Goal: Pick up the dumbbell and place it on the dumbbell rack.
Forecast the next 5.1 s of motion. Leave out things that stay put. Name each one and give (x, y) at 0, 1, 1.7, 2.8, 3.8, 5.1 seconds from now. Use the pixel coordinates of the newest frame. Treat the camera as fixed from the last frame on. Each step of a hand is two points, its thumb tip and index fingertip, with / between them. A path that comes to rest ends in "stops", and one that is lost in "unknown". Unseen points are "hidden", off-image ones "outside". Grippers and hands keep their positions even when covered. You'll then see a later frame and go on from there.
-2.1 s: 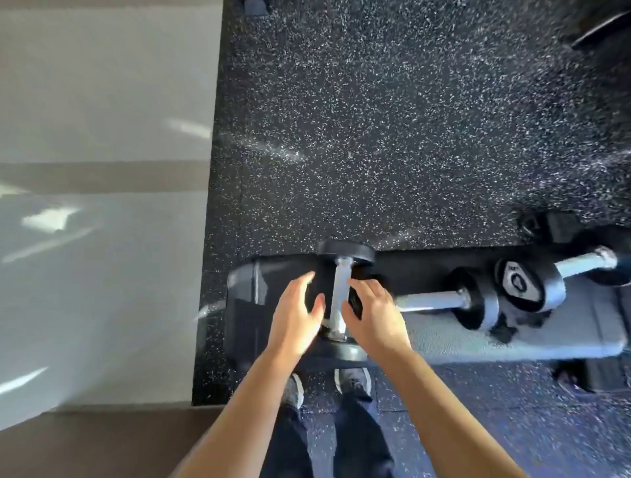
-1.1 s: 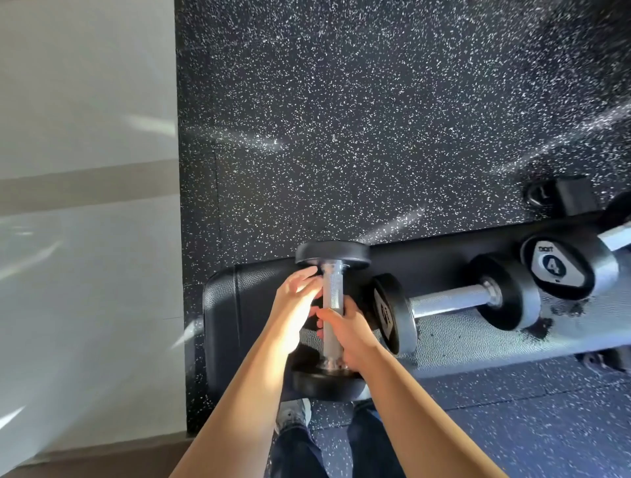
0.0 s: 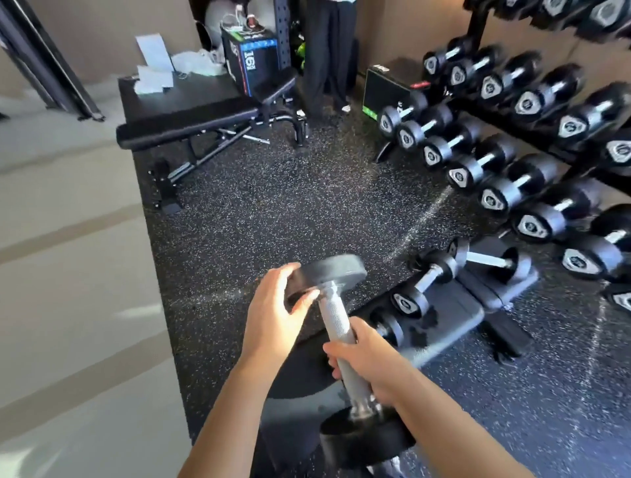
small black dumbbell marked 2: (345, 350) outside outside outside outside outside
left hand: (312, 293)/(296, 265) outside outside outside outside outside
right hand: (324, 347)/(330, 340) outside outside outside outside outside

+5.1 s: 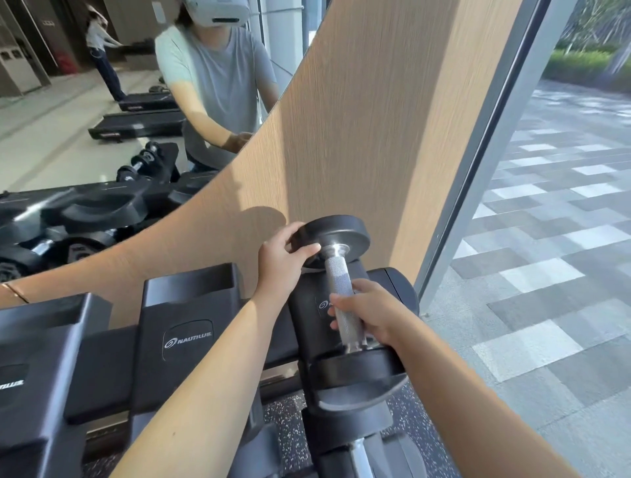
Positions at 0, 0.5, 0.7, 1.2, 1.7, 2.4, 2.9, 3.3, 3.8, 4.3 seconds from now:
left hand: (316, 246)/(307, 222) (314, 246)/(305, 225) (313, 247)/(303, 226) (311, 249)/(301, 230) (339, 309)/(332, 278) (351, 366)/(354, 336) (339, 372)/(340, 345) (352, 368)/(353, 335) (347, 469)/(331, 423) outside
right hand: (330, 297)/(332, 294) (326, 296)/(328, 295) (328, 297)/(330, 296) (327, 301)/(328, 295) (350, 297)/(349, 284) (383, 363)/(375, 330) (372, 360)/(356, 324) (385, 361)/(376, 321) (392, 425)/(385, 386) outside

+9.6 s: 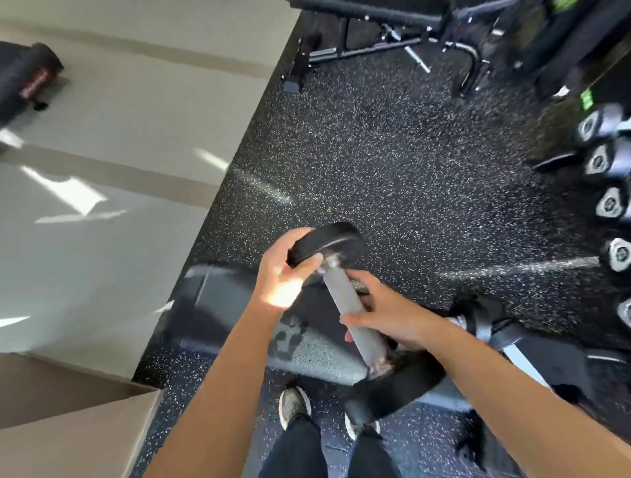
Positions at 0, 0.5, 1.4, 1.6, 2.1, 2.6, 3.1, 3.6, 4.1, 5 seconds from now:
small black dumbbell marked 2: (356, 316) (511, 379) outside hidden hidden hidden hidden hidden hidden hidden
left hand: (321, 256)/(319, 229) (523, 279)/(556, 249) unknown
right hand: (341, 321)/(337, 274) (496, 369)/(516, 308) unknown

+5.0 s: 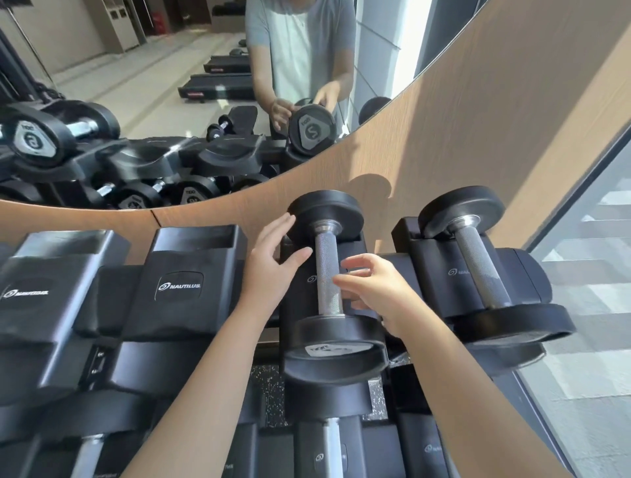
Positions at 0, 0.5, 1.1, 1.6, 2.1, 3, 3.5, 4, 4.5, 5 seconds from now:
left hand: (308, 248)/(298, 214) (313, 346)/(310, 314) (327, 338)/(326, 309) (338, 334)/(333, 305) (312, 337)/(313, 309) (288, 455)/(277, 403) outside unknown
right hand: (329, 274)/(337, 259) (344, 341)/(342, 314) (354, 342)/(355, 318) (365, 348)/(361, 326) (346, 340)/(351, 313) (331, 426)/(333, 373) outside unknown

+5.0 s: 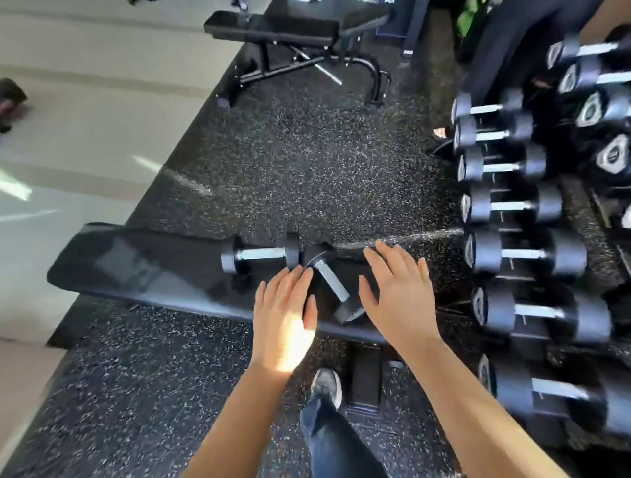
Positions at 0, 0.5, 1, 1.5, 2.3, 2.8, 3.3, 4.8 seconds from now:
thicker black dumbbell with chrome handle: (333, 282) (333, 282) (333, 282) (335, 284) (349, 284) (394, 287) (542, 424) outside
left hand: (308, 300)/(307, 274) (309, 247)/(308, 233) (318, 260)/(318, 247) (321, 257)/(317, 241) (347, 247)/(349, 230) (415, 238)/(424, 216) outside unknown
right hand: (364, 283)/(370, 255) (338, 247)/(344, 235) (329, 268)/(335, 258) (324, 279)/(328, 268) (341, 278)/(349, 265) (386, 273)/(403, 261) (544, 394)/(576, 392) outside

